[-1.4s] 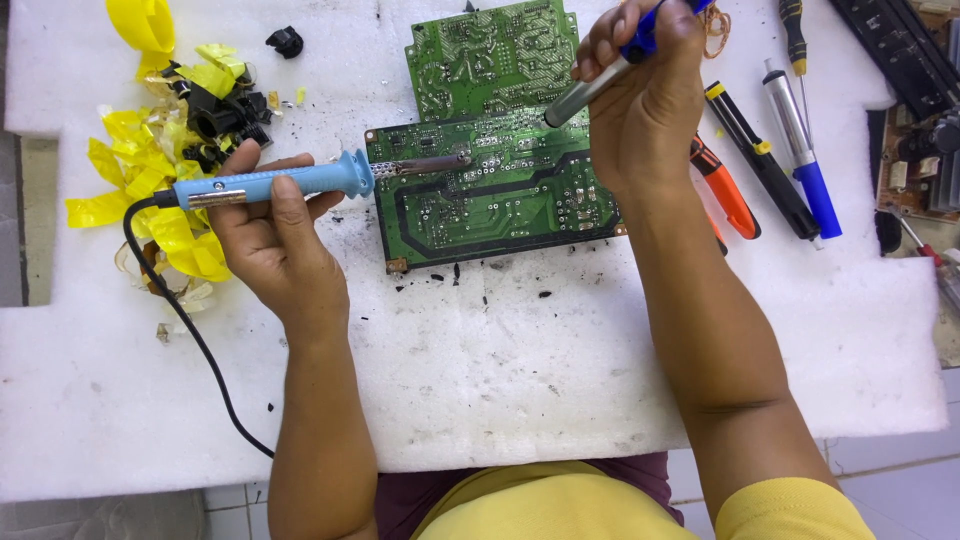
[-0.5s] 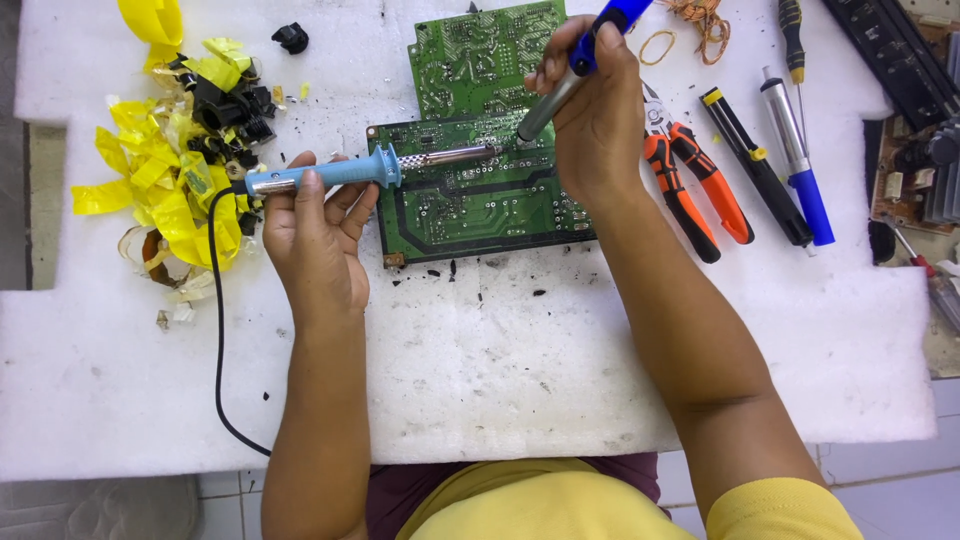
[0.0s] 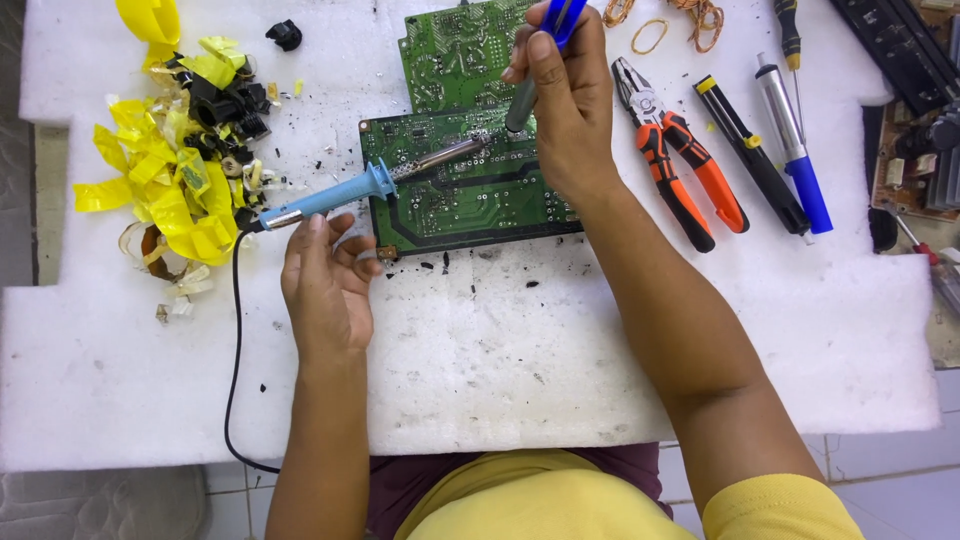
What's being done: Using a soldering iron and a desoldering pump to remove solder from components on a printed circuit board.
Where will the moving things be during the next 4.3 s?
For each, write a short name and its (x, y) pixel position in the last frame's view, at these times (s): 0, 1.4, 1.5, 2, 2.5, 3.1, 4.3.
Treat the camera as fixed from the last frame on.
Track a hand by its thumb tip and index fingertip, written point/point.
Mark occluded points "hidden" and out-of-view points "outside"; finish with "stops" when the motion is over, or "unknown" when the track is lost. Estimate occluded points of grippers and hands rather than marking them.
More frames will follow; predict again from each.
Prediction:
light blue soldering iron: (369, 183) (347, 189) (347, 189) (347, 189) (355, 185) (285, 136) (291, 132)
silver and blue desoldering pump: (540, 63) (599, 59) (594, 65) (571, 65) (581, 67) (571, 68) (586, 53)
left hand: (317, 222)/(322, 219) (490, 495)/(530, 441) (508, 528)/(513, 421) (308, 251)/(316, 244) (285, 211)/(317, 198) (215, 142)/(249, 116) (279, 147)/(243, 118)
right hand: (540, 41)/(528, 20) outside/(634, 22) outside/(619, 22) (655, 11)/(570, 56) (616, 8)/(595, 39) (604, 10)/(574, 39) (676, 5)/(594, 12)

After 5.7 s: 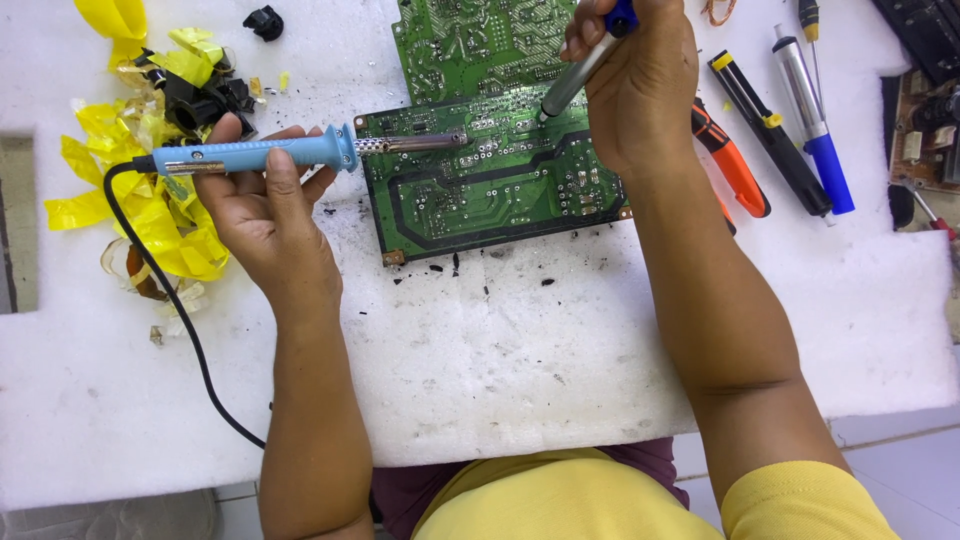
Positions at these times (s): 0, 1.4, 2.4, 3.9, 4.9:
light blue soldering iron: (309, 152) (276, 153) (278, 153) (260, 150) (302, 154)
silver and blue desoldering pump: (600, 51) (665, 24) (601, 54) (635, 32) (581, 55)
left hand: (274, 153)/(230, 125) (250, 157)/(189, 127) (252, 157)/(192, 128) (236, 157)/(169, 131) (283, 157)/(215, 124)
right hand: outside/(607, 18) outside/(709, 8) outside/(610, 23) outside/(664, 18) (625, 7)/(585, 39)

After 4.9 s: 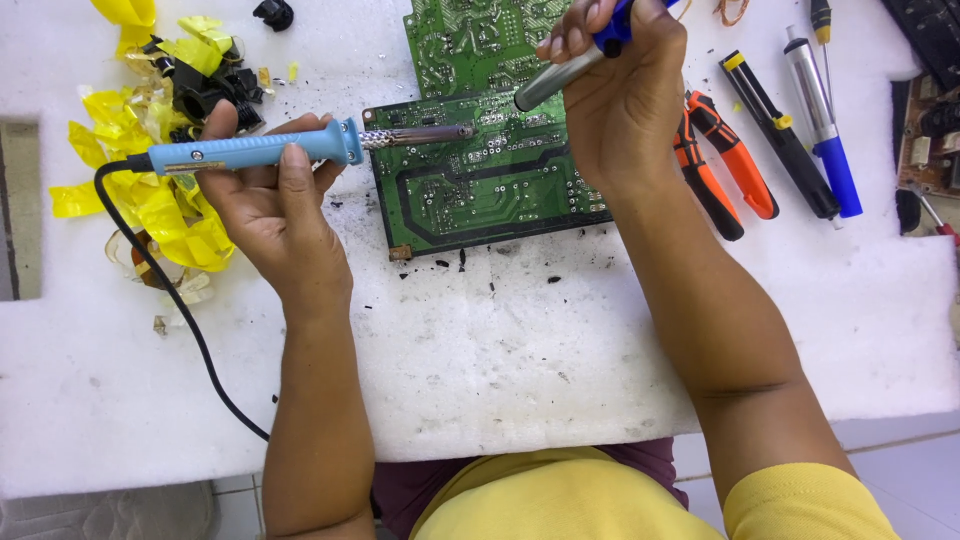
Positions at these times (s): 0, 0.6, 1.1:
silver and blue desoldering pump: (594, 51) (584, 53) (561, 56)
right hand: (641, 3)/(598, 35) (632, 5)/(584, 31) (578, 23)/(555, 4)

